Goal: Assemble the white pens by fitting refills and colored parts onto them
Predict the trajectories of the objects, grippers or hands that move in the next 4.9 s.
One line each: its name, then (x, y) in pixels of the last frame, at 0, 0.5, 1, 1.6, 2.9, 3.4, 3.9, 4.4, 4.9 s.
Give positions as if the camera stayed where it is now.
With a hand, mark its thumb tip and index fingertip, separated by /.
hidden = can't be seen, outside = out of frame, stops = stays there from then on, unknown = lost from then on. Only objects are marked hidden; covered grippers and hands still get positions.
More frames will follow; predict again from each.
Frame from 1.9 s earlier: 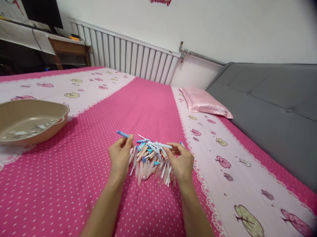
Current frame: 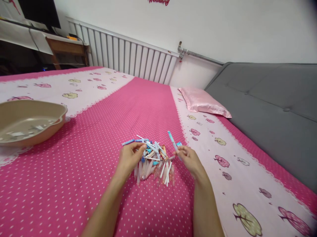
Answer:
pale lavender pen barrel: (175, 146) (153, 151) (157, 151) (153, 148) (149, 146) (159, 146) (170, 142) hidden hidden
pen cap with turquoise tip: (170, 136) (144, 139) (141, 138) (134, 136) (130, 134) (119, 134) (131, 142) stops
light blue pen barrel: (186, 157) (186, 157) (186, 157) (186, 157) (186, 157) (186, 157) (186, 157) (186, 157) (182, 151)
left hand: (148, 146)/(147, 146) (153, 147)/(155, 144) (153, 143)/(151, 147) (146, 139)/(146, 143) (142, 138)/(140, 142) (133, 135)/(132, 139) (137, 145)/(133, 155) (137, 146)/(132, 147) (136, 144)/(133, 146)
right hand: (177, 151)/(175, 151) (156, 157)/(154, 154) (156, 153)/(159, 150) (156, 152)/(156, 152) (156, 149)/(152, 153) (162, 148)/(162, 145) (171, 145)/(172, 142) (178, 153)/(178, 149) (186, 157)/(186, 155)

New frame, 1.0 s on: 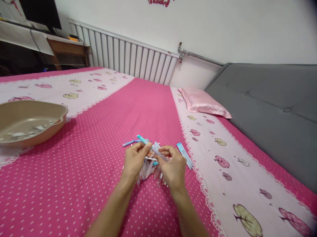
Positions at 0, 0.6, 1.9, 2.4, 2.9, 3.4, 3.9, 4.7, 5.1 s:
pale lavender pen barrel: (157, 151) (153, 148) (149, 147) (160, 147) (170, 143) hidden hidden hidden hidden
pen cap with turquoise tip: (142, 139) (135, 136) (130, 135) (120, 134) (131, 143) stops
light blue pen barrel: (186, 158) (186, 158) (186, 158) (186, 158) (186, 158) (186, 158) (182, 152) (154, 150) (153, 149)
pen cap with turquoise tip: hidden hidden hidden hidden hidden hidden (177, 145) (144, 137) (141, 136)
left hand: (153, 143)/(151, 148) (146, 140)/(146, 144) (142, 138)/(141, 142) (133, 135)/(132, 139) (137, 146)/(133, 155) (137, 146)/(132, 147) (137, 144)/(133, 146) (155, 147)/(155, 152) (151, 143)/(153, 144)
right hand: (156, 154)/(159, 151) (156, 152)/(156, 152) (156, 149)/(152, 153) (162, 149)/(162, 145) (171, 146)/(172, 142) (178, 154)/(178, 149) (186, 158)/(186, 156) (156, 156)/(159, 152) (154, 153)/(155, 150)

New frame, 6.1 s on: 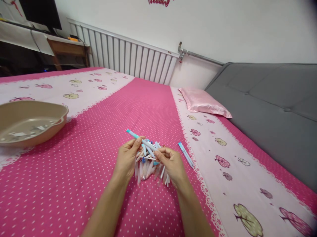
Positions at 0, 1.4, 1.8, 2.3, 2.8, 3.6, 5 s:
light blue pen barrel: (150, 146) (162, 145) (163, 145) (160, 147) (160, 147) hidden hidden
pen cap with turquoise tip: (132, 134) (133, 140) (138, 146) hidden hidden hidden hidden
pale lavender pen barrel: (187, 157) (187, 157) (187, 157) (185, 154) (182, 152) (153, 152) (152, 148)
pen cap with turquoise tip: (180, 145) (180, 145) (180, 145) (181, 145) (175, 136) (145, 137) (131, 133)
left hand: (144, 139)/(145, 138) (139, 144)/(135, 153) (140, 148)/(135, 157) (138, 145)/(133, 154) (146, 143)/(145, 148) (155, 146)/(156, 150) (143, 138)/(144, 139)
right hand: (155, 151)/(153, 153) (164, 148)/(163, 143) (165, 148)/(163, 143) (188, 160)/(189, 158) (181, 151)/(180, 152) (156, 159)/(154, 153) (156, 154)/(157, 152)

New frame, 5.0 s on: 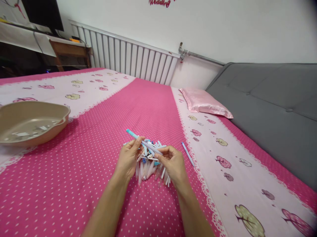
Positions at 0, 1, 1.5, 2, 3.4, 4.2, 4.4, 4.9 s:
pale lavender pen barrel: (153, 148) (168, 144) (163, 146) (168, 158) hidden hidden hidden hidden
pen cap with turquoise tip: (132, 134) (131, 137) (144, 146) hidden hidden hidden hidden hidden
pale blue pen barrel: (189, 156) (189, 156) (189, 156) (188, 154) (156, 151) (155, 150) stops
pen cap with dark blue tip: (184, 145) (184, 145) (184, 145) (184, 145) (144, 137) (138, 135) stops
left hand: (144, 138)/(145, 140) (140, 141)/(138, 150) (146, 149)/(141, 157) (144, 148)/(140, 157) (154, 145)/(155, 146) (148, 142)/(150, 140) stops
right hand: (156, 154)/(158, 152) (172, 147)/(174, 145) (164, 148)/(165, 147) (188, 159)/(191, 157) (155, 160)/(157, 152) (155, 156)/(160, 152) (159, 150)/(154, 157) (157, 154)/(159, 151)

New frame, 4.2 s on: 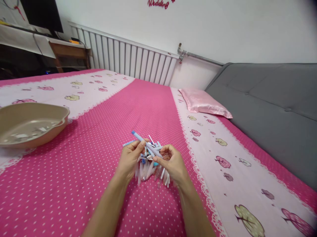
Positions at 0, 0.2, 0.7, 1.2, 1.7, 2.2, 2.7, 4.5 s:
pale blue pen barrel: (154, 151) (152, 150) (154, 149) (162, 147) (163, 148) (175, 144) (167, 153) hidden
pen cap with dark blue tip: (137, 136) (136, 134) (135, 135) (128, 134) (134, 138) (136, 141) (136, 146) hidden
left hand: (147, 143)/(149, 140) (145, 141)/(147, 140) (146, 141)/(147, 140) (140, 138)/(139, 142) (141, 142)/(140, 149) (141, 145)/(139, 154) (141, 146)/(138, 154) unknown
right hand: (154, 157)/(159, 152) (158, 150)/(153, 157) (156, 154)/(158, 152) (164, 150)/(166, 148) (166, 148)/(167, 149) (178, 145)/(180, 145) (171, 148)/(170, 150) outside

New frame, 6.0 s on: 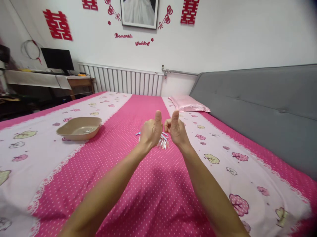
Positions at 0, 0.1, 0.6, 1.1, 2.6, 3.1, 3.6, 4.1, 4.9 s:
left hand: (158, 112)/(159, 135) (157, 116)/(158, 138) (161, 122)/(157, 140) (158, 122)/(158, 141) (148, 112)/(150, 126) (154, 123)/(154, 136) (153, 122)/(154, 136) (146, 120)/(145, 131) (145, 135)/(140, 132)
right hand: (178, 111)/(166, 134) (178, 117)/(166, 138) (169, 122)/(167, 142) (168, 123)/(165, 144) (172, 112)/(168, 128) (161, 122)/(158, 134) (161, 122)/(158, 136) (168, 120)/(169, 128) (161, 134)/(164, 132)

